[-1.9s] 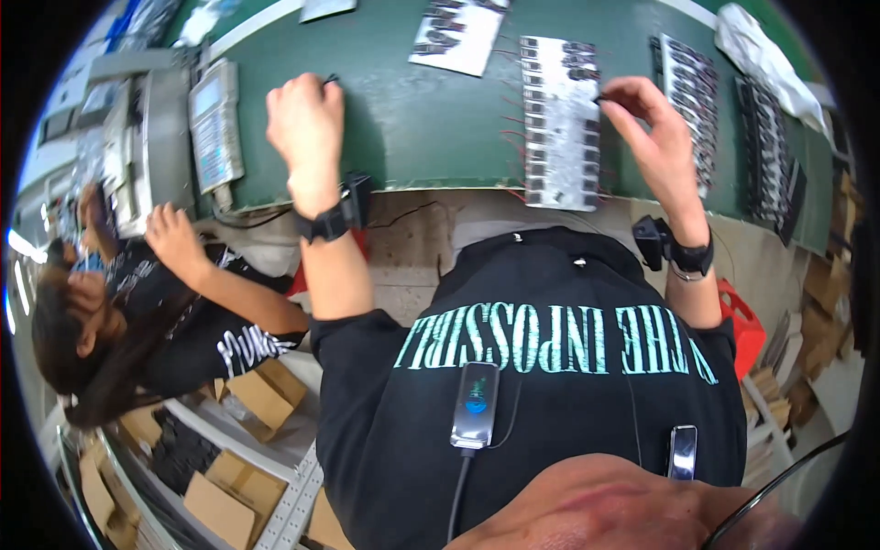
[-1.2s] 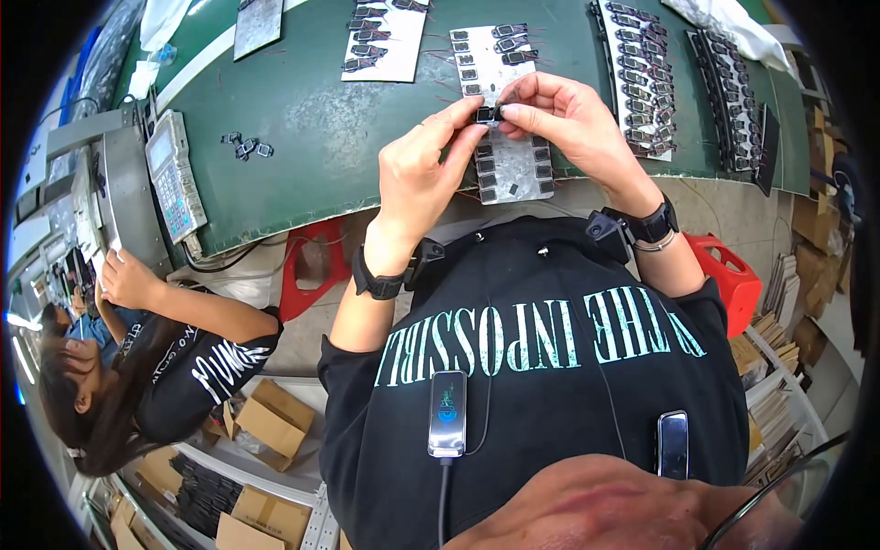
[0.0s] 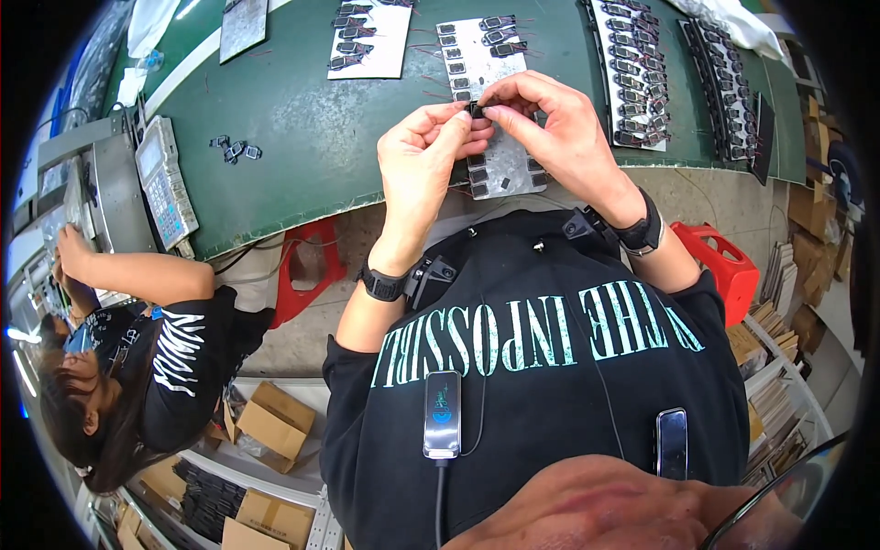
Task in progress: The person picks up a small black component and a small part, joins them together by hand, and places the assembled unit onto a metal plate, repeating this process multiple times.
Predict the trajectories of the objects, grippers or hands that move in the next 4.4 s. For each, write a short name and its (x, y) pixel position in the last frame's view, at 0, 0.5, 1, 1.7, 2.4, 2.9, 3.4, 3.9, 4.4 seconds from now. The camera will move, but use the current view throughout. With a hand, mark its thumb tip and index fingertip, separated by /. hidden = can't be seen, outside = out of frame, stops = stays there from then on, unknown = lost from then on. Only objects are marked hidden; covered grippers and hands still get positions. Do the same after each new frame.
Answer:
black plastic housing: (474, 110) (475, 116) (484, 60) stops
black plastic housing: hidden hidden hidden hidden (345, 117) (356, 111) (460, 76) (466, 90) (473, 100)
small black wired speaker: (477, 110) (476, 116) (487, 61) (481, 55) stops
small black wired speaker: (503, 95) (503, 95) (503, 95) (503, 91) (503, 86) (507, 97) (471, 105) (477, 92) (476, 100)
left hand: (460, 114)/(468, 108) (467, 122)/(472, 115) (476, 59)/(468, 60) (425, 67)/(406, 50) (336, 121)/(288, 97) (353, 123)/(351, 97) (443, 81)/(446, 62) (446, 95)/(451, 79) (462, 99)/(467, 86)
right hand: (499, 112)/(489, 102) (490, 113)/(486, 100) (527, 78)/(520, 64) (523, 93)/(524, 81) (518, 92)/(514, 76) (522, 102)/(512, 85) (484, 108)/(475, 91) (496, 99)/(486, 83) (496, 99)/(486, 89)

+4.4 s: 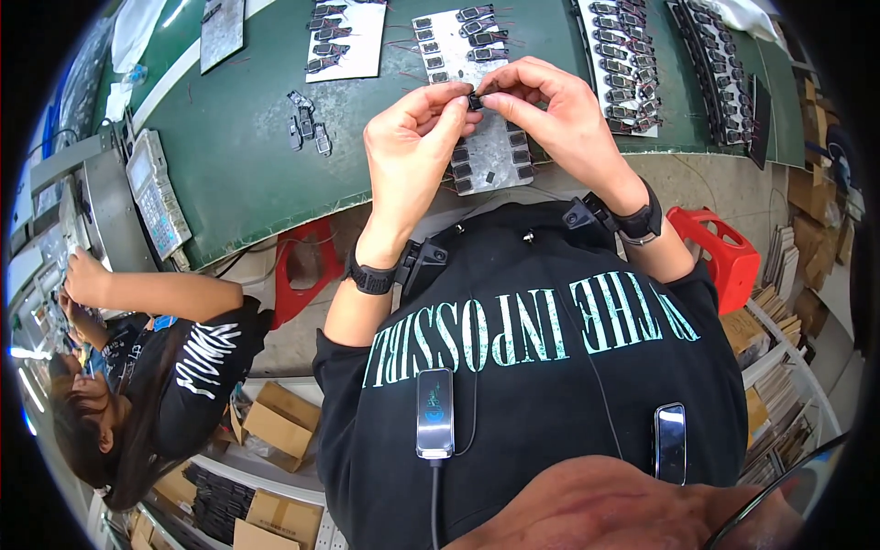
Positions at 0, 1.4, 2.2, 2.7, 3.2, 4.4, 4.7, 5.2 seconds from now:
black plastic housing: (473, 100) (492, 70) (505, 73) stops
black plastic housing: (323, 139) (323, 139) (324, 140) (429, 112) (451, 127) (513, 92) stops
black plastic housing: (307, 122) (307, 122) (307, 122) (307, 122) (307, 122) (307, 122) (319, 114) (394, 115)
small black wired speaker: (476, 100) (489, 72) (502, 74) stops
small black wired speaker: (509, 109) (509, 109) (509, 113) (436, 109) (452, 124) (510, 93) stops
small black wired speaker: (517, 139) (517, 139) (517, 139) (517, 139) (517, 139) (517, 139) (517, 129) (473, 119)
left hand: (462, 101)/(466, 86) (442, 117)/(446, 98) (335, 150)/(314, 148) (425, 129)/(416, 102) (442, 136)/(441, 108) (345, 131)/(329, 120) (329, 125)/(310, 121) (403, 123)/(391, 103)
right hand: (496, 100)/(486, 89) (508, 70)/(504, 59) (526, 109)/(525, 99) (461, 115)/(451, 98) (466, 117)/(460, 111) (543, 115)/(532, 98) (537, 128)/(532, 114) (497, 118)/(488, 98)

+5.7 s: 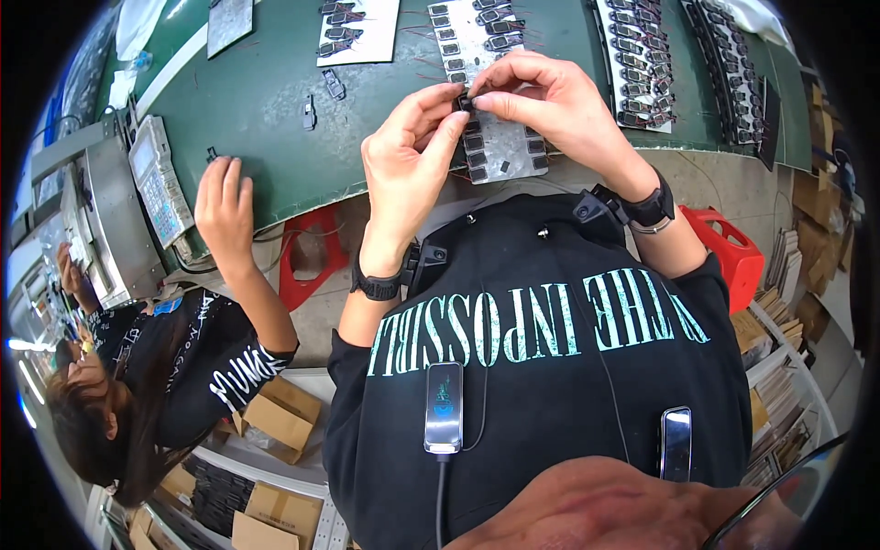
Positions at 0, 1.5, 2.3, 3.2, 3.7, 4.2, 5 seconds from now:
black plastic housing: (463, 103) (519, 95) (538, 100) stops
black plastic housing: (334, 85) (334, 85) (349, 77) (490, 120) (438, 106) (450, 115) (438, 92)
small black wired speaker: (467, 102) (516, 96) (536, 99) stops
small black wired speaker: (532, 129) (532, 129) (548, 138) (508, 123) (461, 102) (453, 112) (444, 91)
left hand: (461, 116)/(454, 90) (453, 123)/(455, 104) (359, 95)/(346, 84) (492, 137)/(472, 78) (457, 126)/(431, 67) (461, 137)/(442, 77) (434, 105)/(434, 78)
right hand: (486, 100)/(476, 87) (537, 96)/(533, 83) (569, 140)/(563, 126) (522, 118)/(510, 100) (479, 97)/(464, 79) (466, 108)/(448, 97) (468, 93)/(457, 79)

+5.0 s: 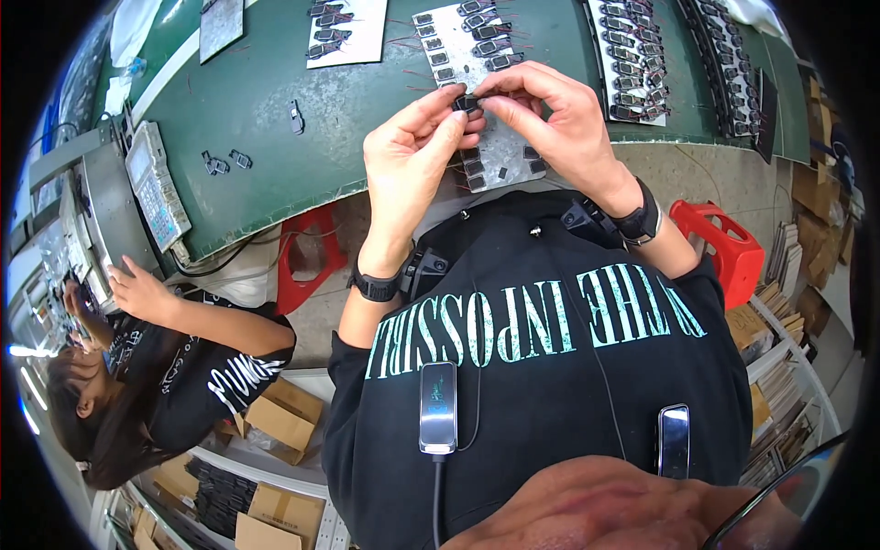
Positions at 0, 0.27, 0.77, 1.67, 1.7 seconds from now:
black plastic housing: (466, 103) (472, 105) (495, 120) (569, 133) (569, 133)
small black wired speaker: (470, 102) (475, 105) (496, 118) (568, 133) (566, 134)
left hand: (459, 116)/(458, 87) (463, 117)/(464, 88) (485, 127)/(489, 103) (429, 144)/(444, 164) (411, 152)/(429, 166)
right hand: (495, 105)/(484, 90) (497, 106)/(487, 94) (510, 116)/(500, 97) (590, 131)/(587, 122) (598, 128)/(593, 120)

